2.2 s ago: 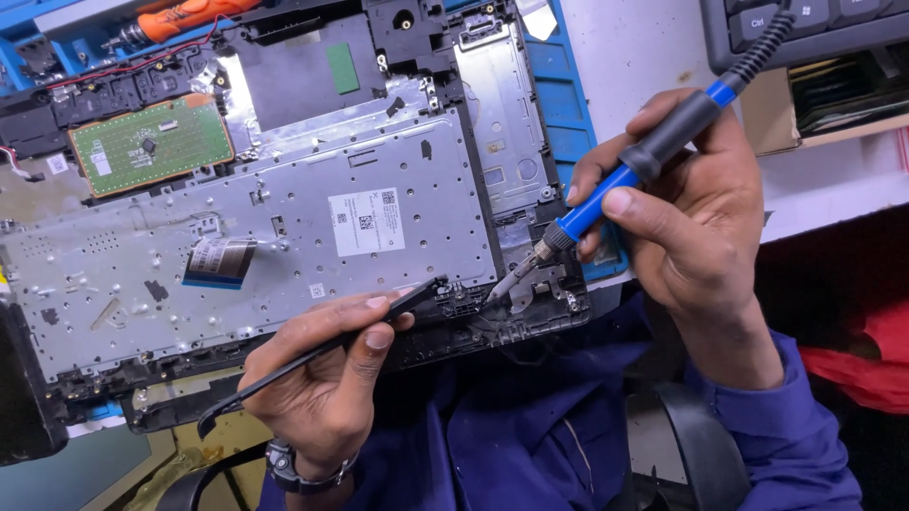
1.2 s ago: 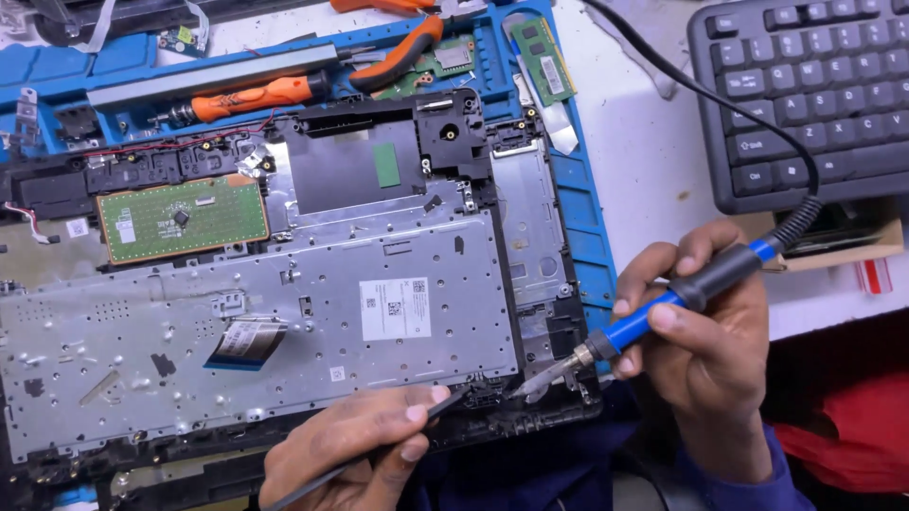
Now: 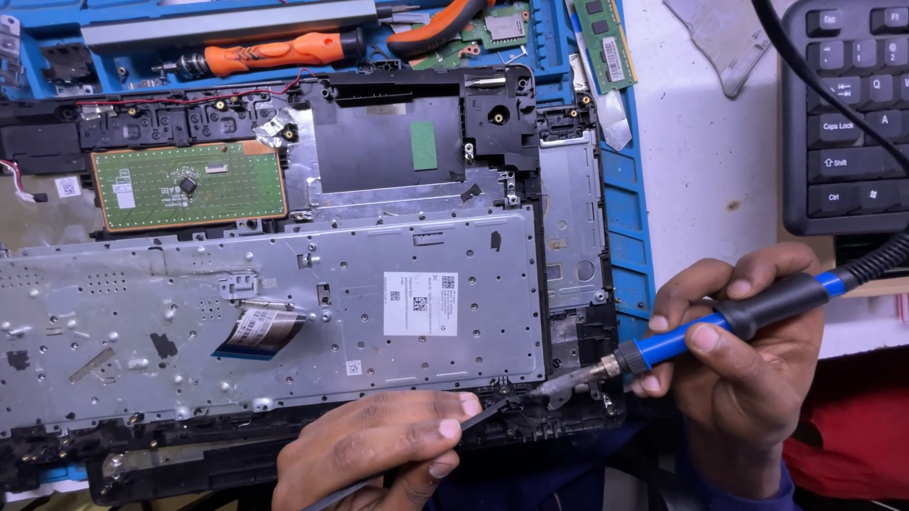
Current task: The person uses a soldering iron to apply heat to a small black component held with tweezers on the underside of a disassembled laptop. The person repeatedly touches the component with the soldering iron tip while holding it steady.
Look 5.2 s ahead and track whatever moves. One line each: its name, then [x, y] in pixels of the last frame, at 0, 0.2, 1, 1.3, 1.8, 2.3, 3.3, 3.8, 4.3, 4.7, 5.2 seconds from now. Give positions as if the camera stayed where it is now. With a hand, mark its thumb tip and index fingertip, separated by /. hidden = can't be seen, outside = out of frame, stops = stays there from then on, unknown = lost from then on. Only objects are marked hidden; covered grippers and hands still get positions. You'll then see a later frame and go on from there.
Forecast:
blue and black soldering iron: [696, 334] [689, 338] [694, 338] [694, 338] [698, 338] [698, 337] [698, 351] [689, 359] [686, 339] [675, 332] [669, 340]
thin black plastic strip: [391, 468] [389, 468] [384, 471] [382, 472] [382, 474] [379, 475] [358, 489] [358, 489] [347, 498] [347, 502] [364, 486]
left hand: [452, 442]/[451, 426] [452, 438]/[451, 422] [450, 439]/[453, 420] [450, 441]/[453, 420] [448, 443]/[451, 424] [446, 446]/[449, 426] [436, 459]/[440, 439] [441, 455]/[440, 440] [430, 475]/[434, 456] [422, 479]/[430, 464] [435, 464]/[430, 454]
right hand: [698, 331]/[746, 295] [691, 333]/[738, 299] [695, 334]/[746, 300] [695, 331]/[746, 299] [699, 334]/[750, 300] [700, 335]/[750, 297] [698, 341]/[751, 315] [690, 348]/[749, 323] [691, 328]/[729, 276] [752, 335]/[715, 236] [690, 334]/[704, 290]

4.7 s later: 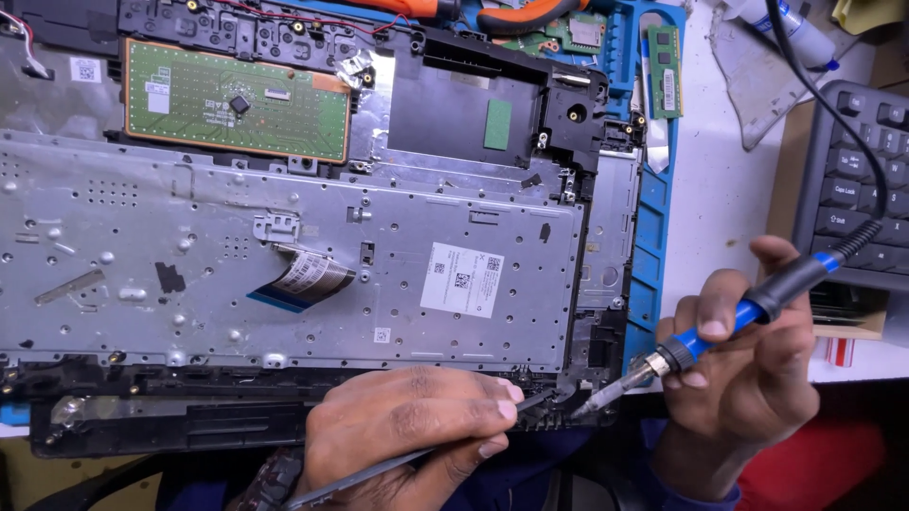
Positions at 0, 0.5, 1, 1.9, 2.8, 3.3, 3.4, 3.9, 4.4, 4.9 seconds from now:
blue and black soldering iron: [714, 331] [702, 338] [707, 346] [711, 349] [734, 332] [744, 337] [745, 340] [746, 346] [740, 352] [740, 353]
thin black plastic strip: [418, 453] [436, 439] [433, 442] [435, 441] [452, 443] [473, 431] [476, 432] [483, 461] [485, 467] [480, 470]
left hand: [502, 435]/[508, 422] [509, 423]/[509, 412] [506, 427]/[504, 414] [508, 426]/[508, 411] [544, 440]/[531, 410] [551, 422]/[549, 403] [555, 427]/[552, 402] [559, 440]/[553, 416] [560, 444]/[556, 422] [553, 444]/[552, 422]
right hand: [797, 337]/[760, 251] [721, 335]/[743, 297] [727, 355]/[754, 323] [733, 354]/[763, 327] [769, 322]/[773, 292] [775, 334]/[784, 306] [777, 342]/[783, 310] [775, 337]/[789, 319] [766, 344]/[790, 324] [761, 349]/[789, 326]

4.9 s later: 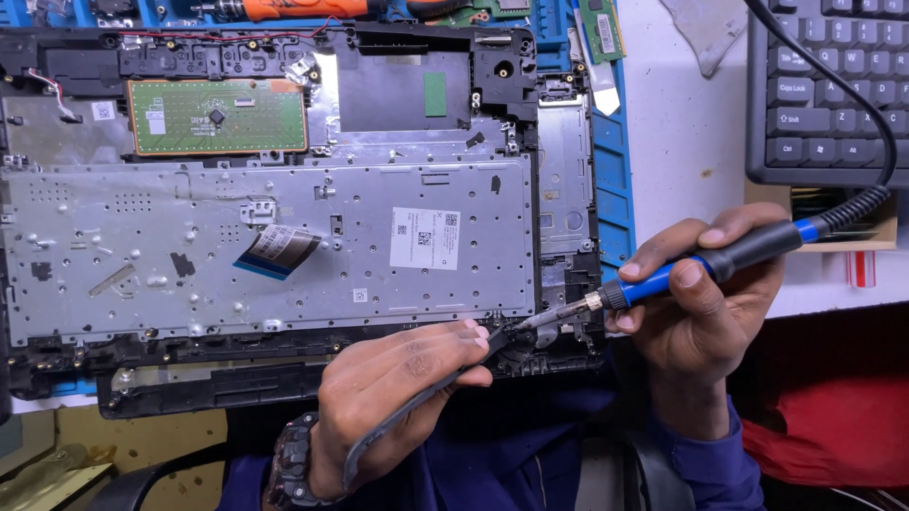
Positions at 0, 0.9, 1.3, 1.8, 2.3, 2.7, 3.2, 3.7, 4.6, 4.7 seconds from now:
right hand: [683, 266]/[716, 242] [670, 271]/[712, 244] [666, 273]/[710, 249] [660, 271]/[708, 247] [665, 273]/[712, 252] [663, 276]/[708, 252] [664, 276]/[709, 256] [665, 279]/[707, 256] [671, 282]/[712, 260] [673, 283]/[711, 261]

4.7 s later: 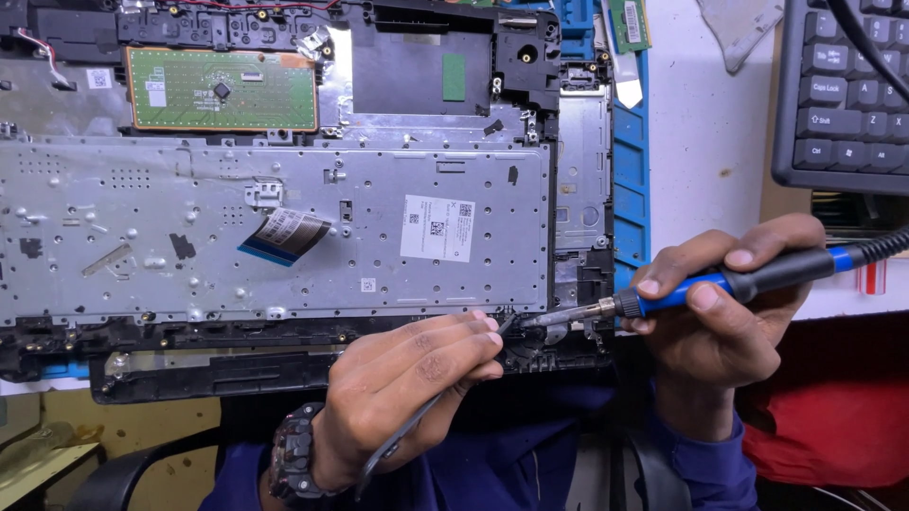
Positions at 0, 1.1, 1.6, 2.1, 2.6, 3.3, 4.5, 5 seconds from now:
blue and black soldering iron: [692, 288] [702, 274] [682, 272] [681, 276] [678, 270] [669, 278] [666, 283] [670, 289]
thin black plastic strip: [430, 405] [417, 406] [441, 384] [436, 376] [422, 369] [457, 359] [447, 356] [448, 359]
left hand: [496, 357]/[497, 344] [484, 362]/[487, 341] [485, 363]/[483, 349] [488, 352]/[479, 334] [473, 337]/[469, 320] [490, 354]/[465, 344] [477, 351]/[456, 339] [476, 359]/[458, 349]
right hand: [701, 283]/[742, 261] [711, 279]/[742, 233] [714, 255]/[720, 241] [698, 263]/[706, 249] [695, 250]/[706, 238] [686, 259]/[693, 262] [685, 279]/[692, 261] [684, 285]/[695, 268]

